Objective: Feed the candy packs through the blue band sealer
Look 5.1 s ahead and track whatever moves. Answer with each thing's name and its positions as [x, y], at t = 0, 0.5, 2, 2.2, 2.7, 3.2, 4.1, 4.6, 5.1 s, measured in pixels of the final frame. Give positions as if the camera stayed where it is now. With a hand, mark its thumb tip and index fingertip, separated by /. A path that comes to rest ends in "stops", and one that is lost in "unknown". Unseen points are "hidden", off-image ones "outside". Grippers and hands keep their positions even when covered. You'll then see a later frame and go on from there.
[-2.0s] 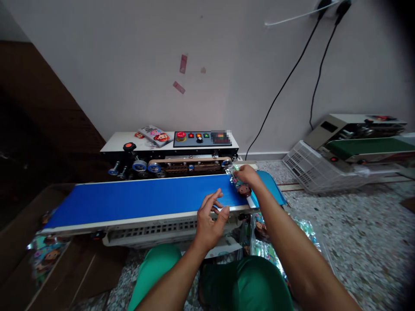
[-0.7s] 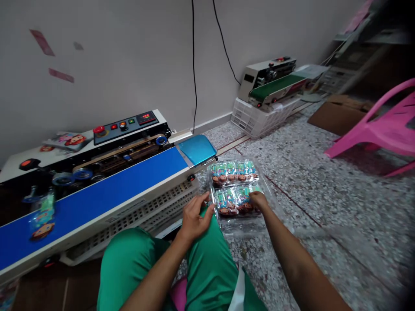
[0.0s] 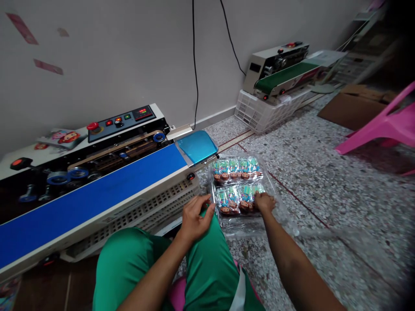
bunch of green candy packs: [246, 199] [244, 199] [224, 203] [224, 206] [225, 211] [197, 116] [177, 115] [140, 132] [79, 155]
left hand: [212, 208]/[213, 198] [213, 207]/[214, 198] [211, 206]/[212, 200] [210, 206]/[211, 199] [218, 198]/[208, 177] [200, 142]/[200, 122] [198, 145]/[196, 131] [171, 158]/[165, 146] [134, 166]/[127, 159]
right hand: [258, 192]/[261, 197] [245, 192]/[259, 196] [220, 202]/[225, 199] [222, 203]/[226, 200] [230, 197]/[231, 193] [203, 140]/[207, 131] [196, 143]/[198, 139] [161, 154]/[165, 139] [141, 145]/[137, 150]

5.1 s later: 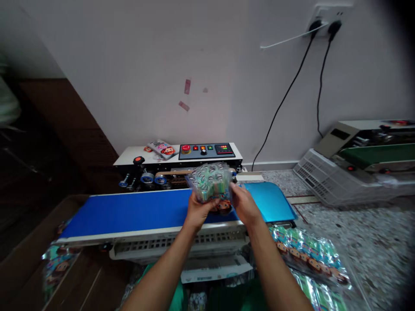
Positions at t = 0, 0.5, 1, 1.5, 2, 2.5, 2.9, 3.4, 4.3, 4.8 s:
bunch of green candy packs: [211, 184] [202, 182] [205, 185] [203, 184] [186, 192] [190, 193] [189, 191] [186, 193] [191, 192] [194, 192]
green cartoon candy pack: hidden [235, 179] [246, 186] [210, 194] [161, 204] [161, 204] [161, 204] hidden hidden hidden
green cartoon candy pack: hidden hidden hidden hidden [223, 184] [243, 186] [209, 203] [209, 203] [209, 203] hidden
green cartoon candy pack: hidden hidden hidden hidden hidden hidden hidden [206, 185] [248, 191] [219, 202]
left hand: [221, 200]/[211, 187] [212, 195]/[203, 185] [215, 199]/[209, 189] [213, 199]/[207, 187] [198, 205]/[190, 192] [199, 208]/[197, 200] [198, 206]/[192, 193] [198, 205]/[193, 191] [202, 206]/[199, 196] [203, 205]/[195, 192]
right hand: [234, 183]/[222, 182] [245, 174]/[238, 174] [254, 180]/[252, 182] [223, 183]/[220, 181] [235, 176]/[231, 177] [249, 180]/[249, 182] [213, 184]/[209, 181] [213, 183]/[213, 183] [253, 182]/[253, 187] [220, 181]/[216, 178]

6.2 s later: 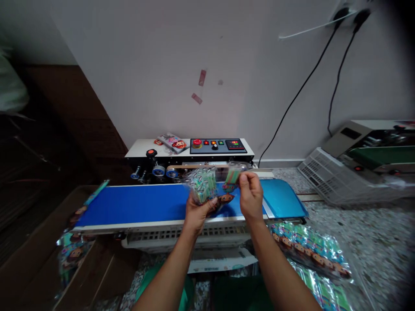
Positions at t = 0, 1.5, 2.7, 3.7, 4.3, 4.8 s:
bunch of green candy packs: [203, 186] [211, 188] [213, 191] [210, 189] [212, 189] [208, 187]
green cartoon candy pack: [232, 181] [172, 192] hidden hidden hidden hidden
green cartoon candy pack: hidden hidden [241, 188] [149, 194] hidden hidden
green cartoon candy pack: hidden hidden hidden [252, 185] [210, 189] [160, 194]
left hand: [218, 199]/[209, 189] [224, 202]/[216, 192] [225, 202]/[220, 197] [225, 203]/[222, 197] [225, 205]/[219, 193] [222, 197]/[219, 191]
right hand: [244, 176]/[240, 176] [231, 180]/[227, 181] [245, 172]/[243, 171] [257, 176]/[258, 174] [221, 186]/[220, 187] [242, 176]/[239, 178]

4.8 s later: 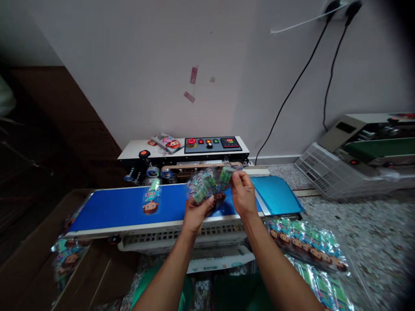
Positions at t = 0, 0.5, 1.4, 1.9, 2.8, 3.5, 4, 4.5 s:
bunch of green candy packs: [202, 187] [208, 191] [204, 188] [207, 189] [202, 188] [205, 190] [208, 189] [211, 189]
green cartoon candy pack: [224, 180] [252, 181] [184, 193] [184, 193] hidden hidden hidden hidden
green cartoon candy pack: hidden hidden [241, 176] [254, 183] [179, 193] [179, 193] hidden hidden
green cartoon candy pack: hidden hidden hidden hidden [235, 178] [240, 183] [193, 186] [193, 186]
left hand: [215, 197]/[214, 191] [219, 200]/[217, 194] [216, 199]/[214, 194] [218, 201]/[217, 198] [215, 199]/[211, 188] [220, 200]/[214, 194] [218, 200]/[213, 198] [221, 201]/[220, 198]
right hand: [235, 175]/[233, 177] [261, 174]/[261, 176] [250, 168]/[244, 165] [261, 177]/[260, 179] [247, 174]/[243, 171] [245, 172]/[245, 169] [222, 179]/[218, 175] [253, 171]/[248, 169]

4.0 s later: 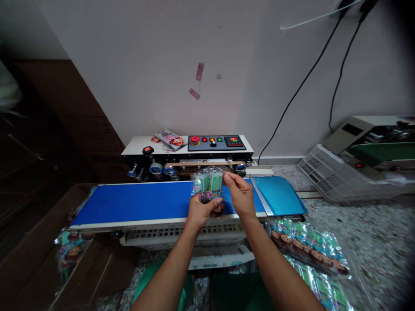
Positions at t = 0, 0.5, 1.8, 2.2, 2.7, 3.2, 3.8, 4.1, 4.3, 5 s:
green cartoon candy pack: hidden [240, 180] [194, 185] [194, 185] [194, 185] hidden hidden hidden hidden hidden
green cartoon candy pack: hidden hidden [236, 179] [259, 185] [230, 194] [230, 194] [230, 194] [230, 194] hidden hidden
green cartoon candy pack: hidden hidden hidden hidden [212, 189] [266, 178] [235, 223] stops
bunch of green candy packs: hidden hidden hidden hidden hidden hidden hidden [324, 301] [324, 301] [340, 307]
left hand: [222, 198]/[216, 196] [225, 199]/[223, 196] [221, 196]/[216, 189] [219, 194]/[217, 193] [220, 195]/[218, 191] [219, 195]/[219, 189] [227, 202]/[227, 195] [261, 236]/[258, 223] [311, 302]/[310, 283] outside/[315, 306]
right hand: [226, 177]/[222, 173] [258, 171]/[253, 168] [249, 173]/[242, 167] [267, 177]/[267, 174] [229, 180]/[223, 177] [268, 174]/[265, 175] [271, 171]/[268, 169] [336, 231]/[329, 227] [336, 278]/[334, 279] [335, 295]/[335, 297]

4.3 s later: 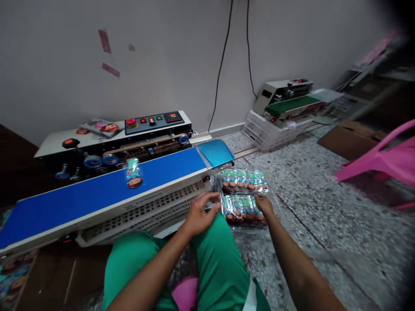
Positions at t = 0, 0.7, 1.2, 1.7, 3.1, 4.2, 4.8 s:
bunch of green candy packs: [246, 208] [256, 208] [256, 207] [255, 206] [238, 208] hidden [251, 210]
left hand: [220, 205]/[222, 197] [228, 216]/[230, 209] [228, 213]/[230, 208] stops
right hand: [256, 195]/[256, 197] [259, 205]/[260, 207] [260, 206]/[268, 208] [261, 203]/[263, 207] [233, 204]/[238, 206] unknown

